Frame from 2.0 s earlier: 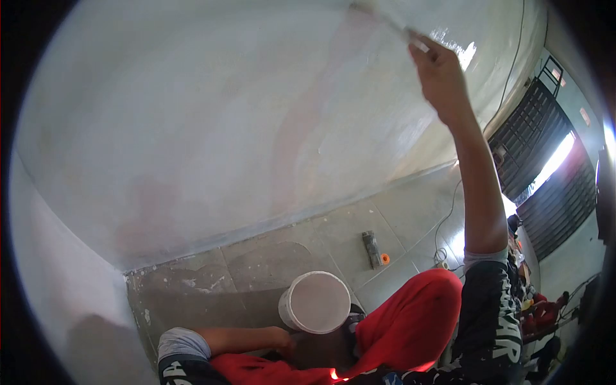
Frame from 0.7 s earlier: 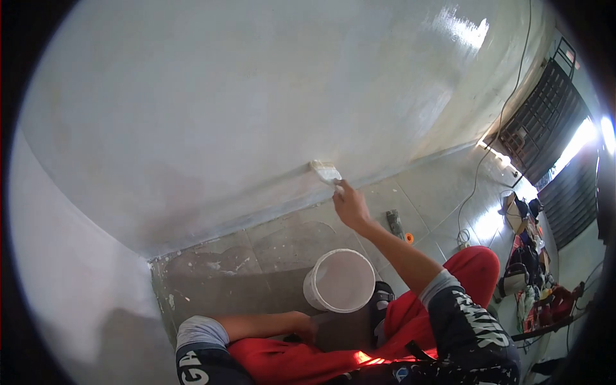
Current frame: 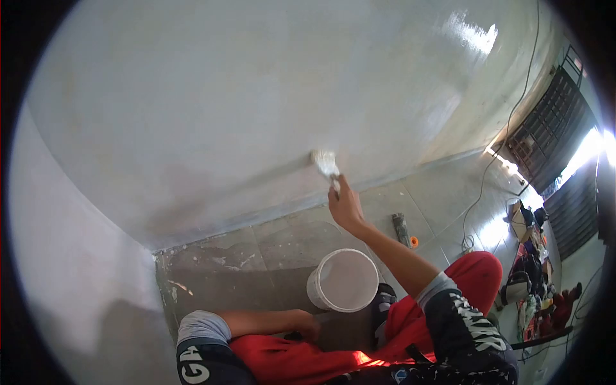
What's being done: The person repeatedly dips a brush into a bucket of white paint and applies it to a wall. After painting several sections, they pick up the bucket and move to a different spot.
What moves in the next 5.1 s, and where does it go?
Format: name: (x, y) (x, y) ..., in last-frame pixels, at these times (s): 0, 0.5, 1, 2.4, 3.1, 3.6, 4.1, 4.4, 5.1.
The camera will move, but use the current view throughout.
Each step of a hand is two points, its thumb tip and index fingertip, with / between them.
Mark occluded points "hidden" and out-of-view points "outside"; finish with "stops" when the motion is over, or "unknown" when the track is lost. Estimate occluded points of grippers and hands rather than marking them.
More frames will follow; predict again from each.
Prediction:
wide paintbrush coated in white paint: (328, 167) (351, 36) (314, 168) (286, 91) (273, 44) (276, 213) (354, 260) (368, 266) (464, 64)
left hand: (308, 339)/(304, 334) (307, 341)/(304, 337) (308, 340)/(303, 337) (307, 343)/(302, 339) (304, 342)/(304, 340) (296, 347)/(290, 342) (299, 334)/(293, 334) (306, 325)/(302, 319) (311, 326)/(304, 325)
right hand: (332, 189)/(335, 177) (366, 64)/(364, 54) (327, 175)/(325, 166) (287, 126)/(289, 105) (269, 85)/(277, 69) (296, 223)/(290, 208) (378, 254)/(364, 254) (387, 256)/(373, 257) (459, 90)/(464, 77)

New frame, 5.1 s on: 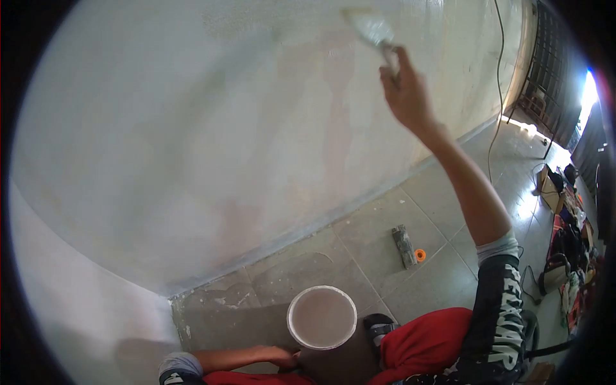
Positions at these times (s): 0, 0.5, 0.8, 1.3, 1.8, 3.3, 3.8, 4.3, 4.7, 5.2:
wide paintbrush coated in white paint: (375, 32) (366, 159) (397, 34) (310, 291) (316, 321) (321, 319) (318, 302) (346, 302) (339, 290) (350, 208)
right hand: (383, 70)/(386, 49) (375, 162)/(370, 151) (383, 32)/(390, 21) (333, 289)/(322, 277) (334, 318)/(322, 317) (333, 318)/(331, 317) (330, 289)/(333, 294) (360, 288)/(361, 296) (355, 279)/(357, 290) (362, 216)/(365, 224)

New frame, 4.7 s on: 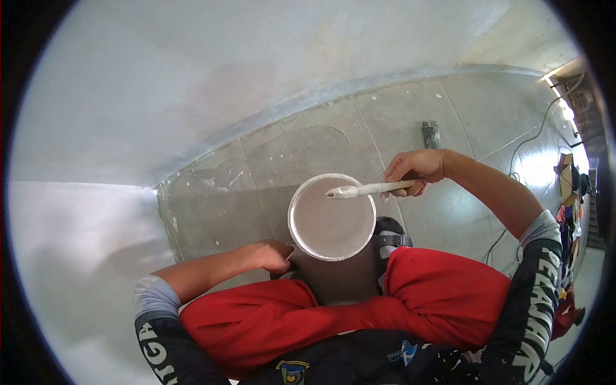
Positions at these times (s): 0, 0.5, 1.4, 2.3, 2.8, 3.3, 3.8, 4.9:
wide paintbrush coated in white paint: (366, 190) (392, 82) (386, 86) (378, 85) (400, 40) (356, 59) (354, 93) (320, 76)
right hand: (391, 181)/(390, 196) (406, 97)/(407, 107) (393, 96)/(394, 104) (384, 88)/(384, 94) (415, 59)/(410, 68) (369, 53)/(368, 53) (362, 105)/(362, 113) (325, 80)/(328, 81)

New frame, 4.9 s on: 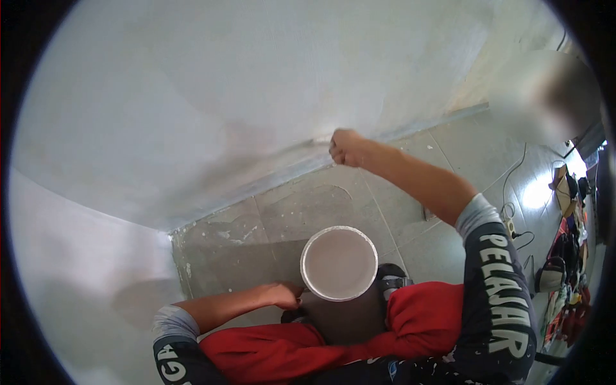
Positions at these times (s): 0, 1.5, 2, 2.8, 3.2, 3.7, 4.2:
wide paintbrush coated in white paint: (324, 141) (404, 143) (430, 62) (419, 93) (409, 104) (408, 112) (386, 147)
left hand: (299, 300)/(296, 294) (290, 339)/(282, 340) (290, 331)/(286, 336) (289, 333)/(287, 337) (286, 327)/(285, 332) (284, 330)/(284, 333) (293, 362)/(292, 362)
right hand: (329, 145)/(331, 146) (409, 148)/(411, 161) (439, 82)/(440, 94) (430, 97)/(431, 114) (416, 115)/(416, 131) (417, 118)/(418, 132) (393, 155)/(393, 168)

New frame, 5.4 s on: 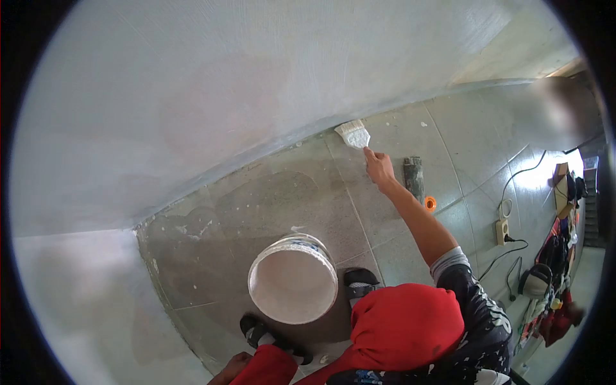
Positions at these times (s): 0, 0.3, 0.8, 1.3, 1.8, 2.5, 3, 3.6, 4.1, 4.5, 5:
wide paintbrush coated in white paint: (357, 137) (388, 99) (342, 144) (335, 137) (333, 133) (320, 141) (354, 166) (293, 302) (278, 277) (282, 272) (273, 280)
left hand: (252, 364)/(254, 358) (253, 359)/(252, 357) (252, 355)/(251, 356) (252, 355)/(251, 355) (251, 354)/(252, 357) (256, 362)/(257, 362) (220, 315)/(213, 315) (247, 302)/(245, 297) (245, 307)/(241, 302) (243, 308)/(238, 303) (240, 311)/(235, 306)
right hand: (367, 144)/(368, 163) (394, 119)/(388, 143) (352, 153)/(357, 173) (343, 149)/(345, 170) (342, 149)/(340, 171) (330, 160)/(326, 178) (372, 191)/(375, 192) (312, 304)/(319, 293) (297, 277)/(298, 272) (299, 275)/(298, 268) (288, 279)/(286, 272)

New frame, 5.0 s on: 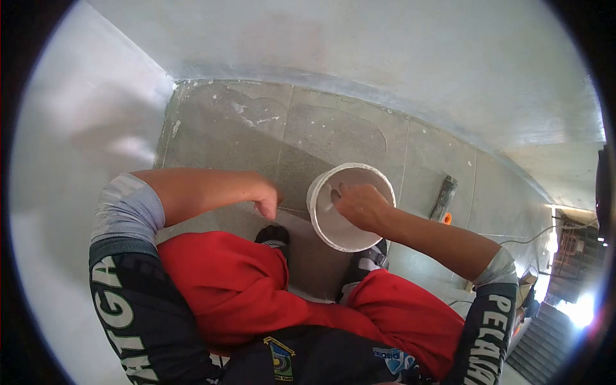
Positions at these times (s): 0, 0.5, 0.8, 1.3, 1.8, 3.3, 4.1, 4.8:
wide paintbrush coated in white paint: (331, 197) (368, 202) (384, 207) (388, 202) (392, 196) (346, 104) (327, 93) (326, 89)
left hand: (263, 215)/(256, 208) (264, 213)/(257, 206) (263, 211)/(256, 203) (266, 208)/(260, 203) (269, 210)/(264, 204) (249, 217)/(247, 210) (240, 222)/(236, 217) (242, 220)/(238, 214)
right hand: (349, 202)/(349, 196) (396, 195)/(401, 195) (413, 202)/(421, 213) (407, 199)/(411, 213) (402, 199)/(405, 211) (362, 121)/(356, 134) (317, 113)/(317, 114) (319, 104)/(320, 109)

